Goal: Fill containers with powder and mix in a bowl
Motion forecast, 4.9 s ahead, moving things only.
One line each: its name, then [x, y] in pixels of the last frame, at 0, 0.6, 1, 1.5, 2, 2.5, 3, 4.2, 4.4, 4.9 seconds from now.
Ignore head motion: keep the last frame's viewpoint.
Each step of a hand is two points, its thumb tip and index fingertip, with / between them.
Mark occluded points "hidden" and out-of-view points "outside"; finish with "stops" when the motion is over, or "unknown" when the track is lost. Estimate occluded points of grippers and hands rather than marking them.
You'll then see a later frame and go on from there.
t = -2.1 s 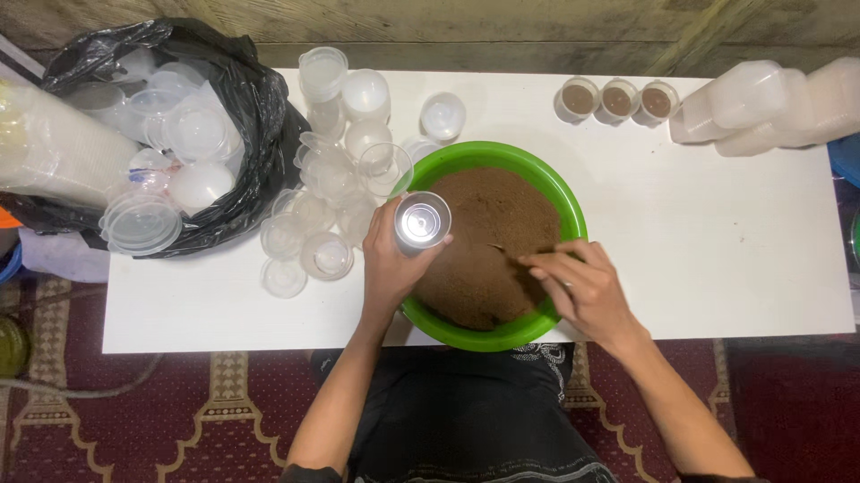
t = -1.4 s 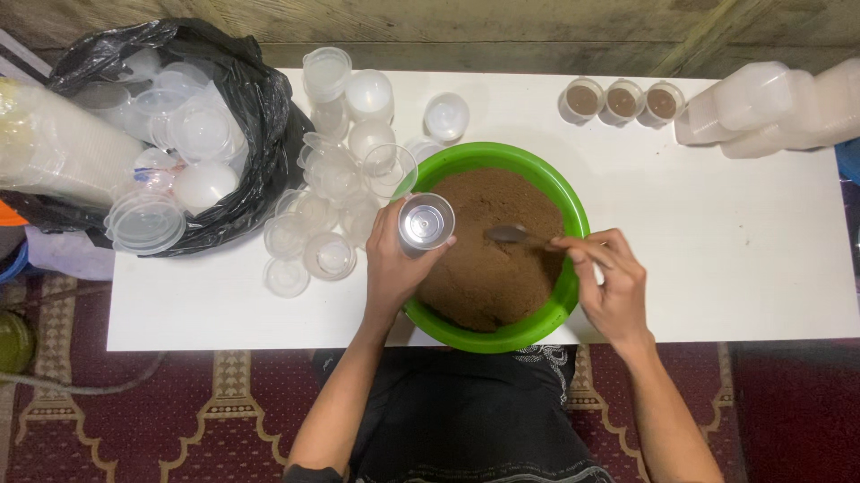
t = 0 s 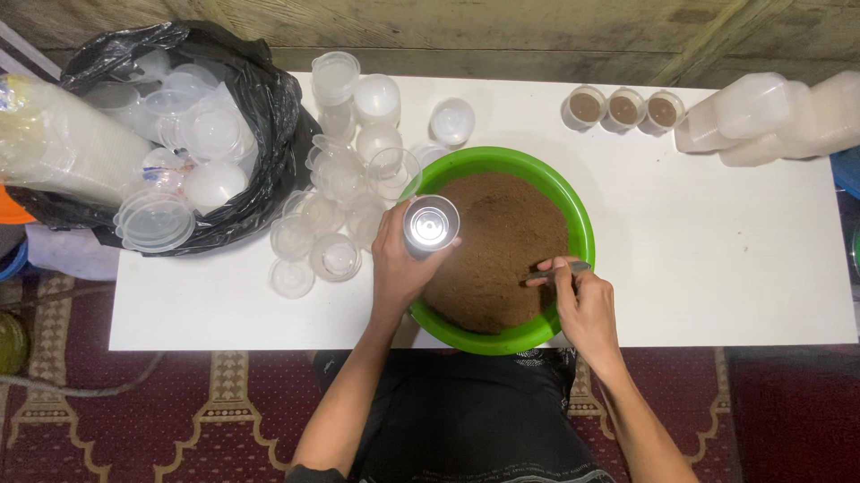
clear plastic cup with hinged lid: [430, 224] [430, 224] [430, 223] [430, 224] [429, 223] [429, 222] [429, 223] [429, 223] [428, 223] [412, 216]
metal spoon: [543, 274] [544, 258] [514, 252] [560, 226] [588, 246] [551, 257] [567, 292] [559, 217] [550, 249] [505, 173]
left hand: [462, 240]/[417, 201] [458, 240]/[417, 199] [458, 241]/[417, 198] [459, 241]/[417, 198] [459, 240]/[415, 199] [461, 240]/[417, 199] [460, 239]/[418, 198] [459, 240]/[415, 196] [458, 239]/[414, 197] [450, 236]/[402, 192]
right hand: [560, 258]/[535, 270] [558, 251]/[540, 251] [527, 264]/[514, 254] [578, 223]/[560, 226] [606, 232]/[588, 246] [562, 252]/[541, 260] [568, 274]/[560, 294] [572, 219]/[554, 213] [552, 250]/[537, 244] [516, 171]/[507, 170]

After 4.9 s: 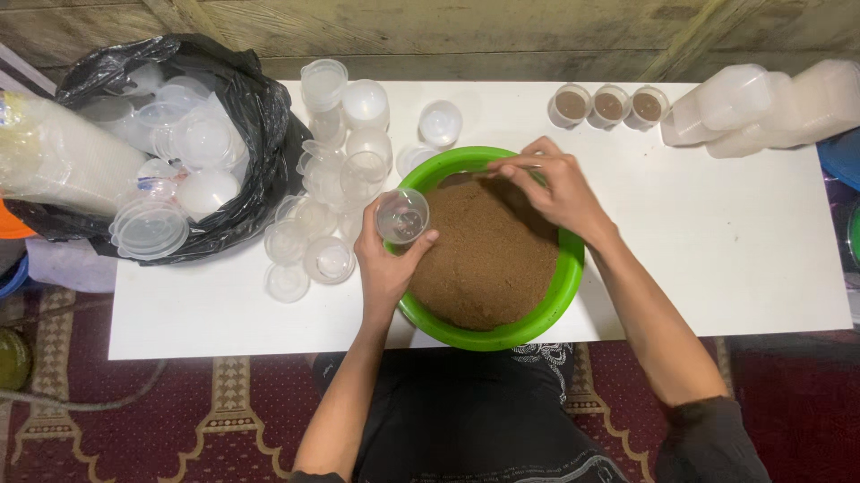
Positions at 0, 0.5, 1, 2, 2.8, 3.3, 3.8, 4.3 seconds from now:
metal spoon: [490, 172] [500, 252] [497, 166] [491, 262] [510, 272] [512, 278] [514, 277] [540, 248]
right hand: [501, 169]/[493, 168] [503, 265]/[491, 254] [502, 168]/[498, 165] [513, 278]/[496, 269] [523, 300]/[513, 283] [519, 299]/[519, 287] [524, 288]/[519, 279] [549, 239]/[530, 254]

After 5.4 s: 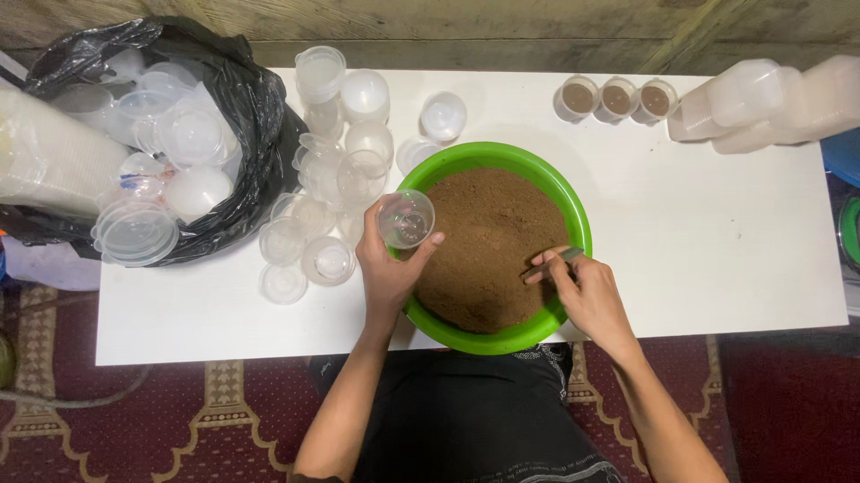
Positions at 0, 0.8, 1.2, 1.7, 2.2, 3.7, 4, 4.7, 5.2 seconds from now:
metal spoon: [543, 266] [538, 250] [525, 284] [537, 253] [488, 264] [546, 280] [532, 276] [529, 278] [533, 264]
right hand: [548, 255]/[533, 267] [552, 248]/[530, 244] [528, 296]/[516, 286] [546, 266]/[534, 258] [494, 274]/[487, 267] [549, 278]/[539, 290] [532, 268]/[515, 281] [531, 266]/[511, 271] [546, 257]/[523, 259]

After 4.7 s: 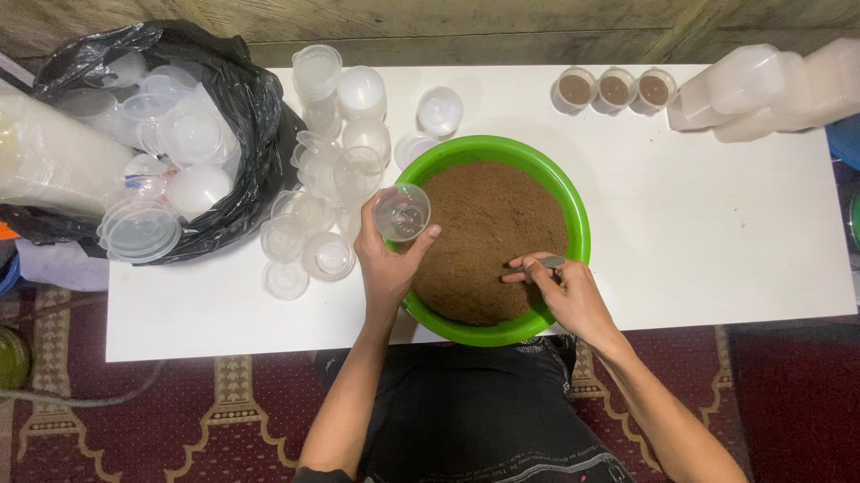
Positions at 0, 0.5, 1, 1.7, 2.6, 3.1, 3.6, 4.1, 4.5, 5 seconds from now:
metal spoon: [525, 268] [529, 255] [559, 220] [546, 264] [489, 238] [521, 259] [529, 251] [548, 225] [527, 254] [550, 239]
right hand: [527, 256]/[508, 263] [542, 247]/[520, 250] [586, 238]/[569, 221] [552, 275]/[541, 267] [499, 261]/[486, 245] [534, 278]/[525, 266] [524, 243]/[514, 258] [562, 241]/[548, 229] [532, 260]/[523, 258] [554, 229]/[537, 237]

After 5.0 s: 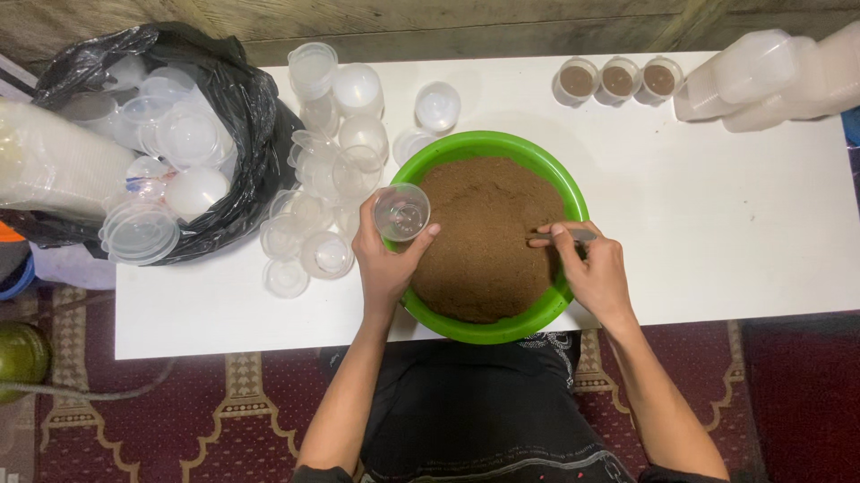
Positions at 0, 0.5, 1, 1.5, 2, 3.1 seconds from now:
clear plastic cup with hinged lid: [400, 212] [421, 211] [435, 213] stops
metal spoon: [550, 236] [558, 225] [552, 225] [565, 209] [474, 242] [508, 226]
left hand: [439, 227]/[388, 192] [456, 229]/[408, 185] [467, 230]/[416, 189] [473, 237]/[424, 192] [469, 235]/[426, 196] [466, 235]/[425, 195]
right hand: [553, 226]/[536, 233] [574, 213]/[554, 218] [577, 211]/[556, 218] [600, 198]/[591, 182] [479, 250]/[467, 239] [538, 220]/[527, 217]

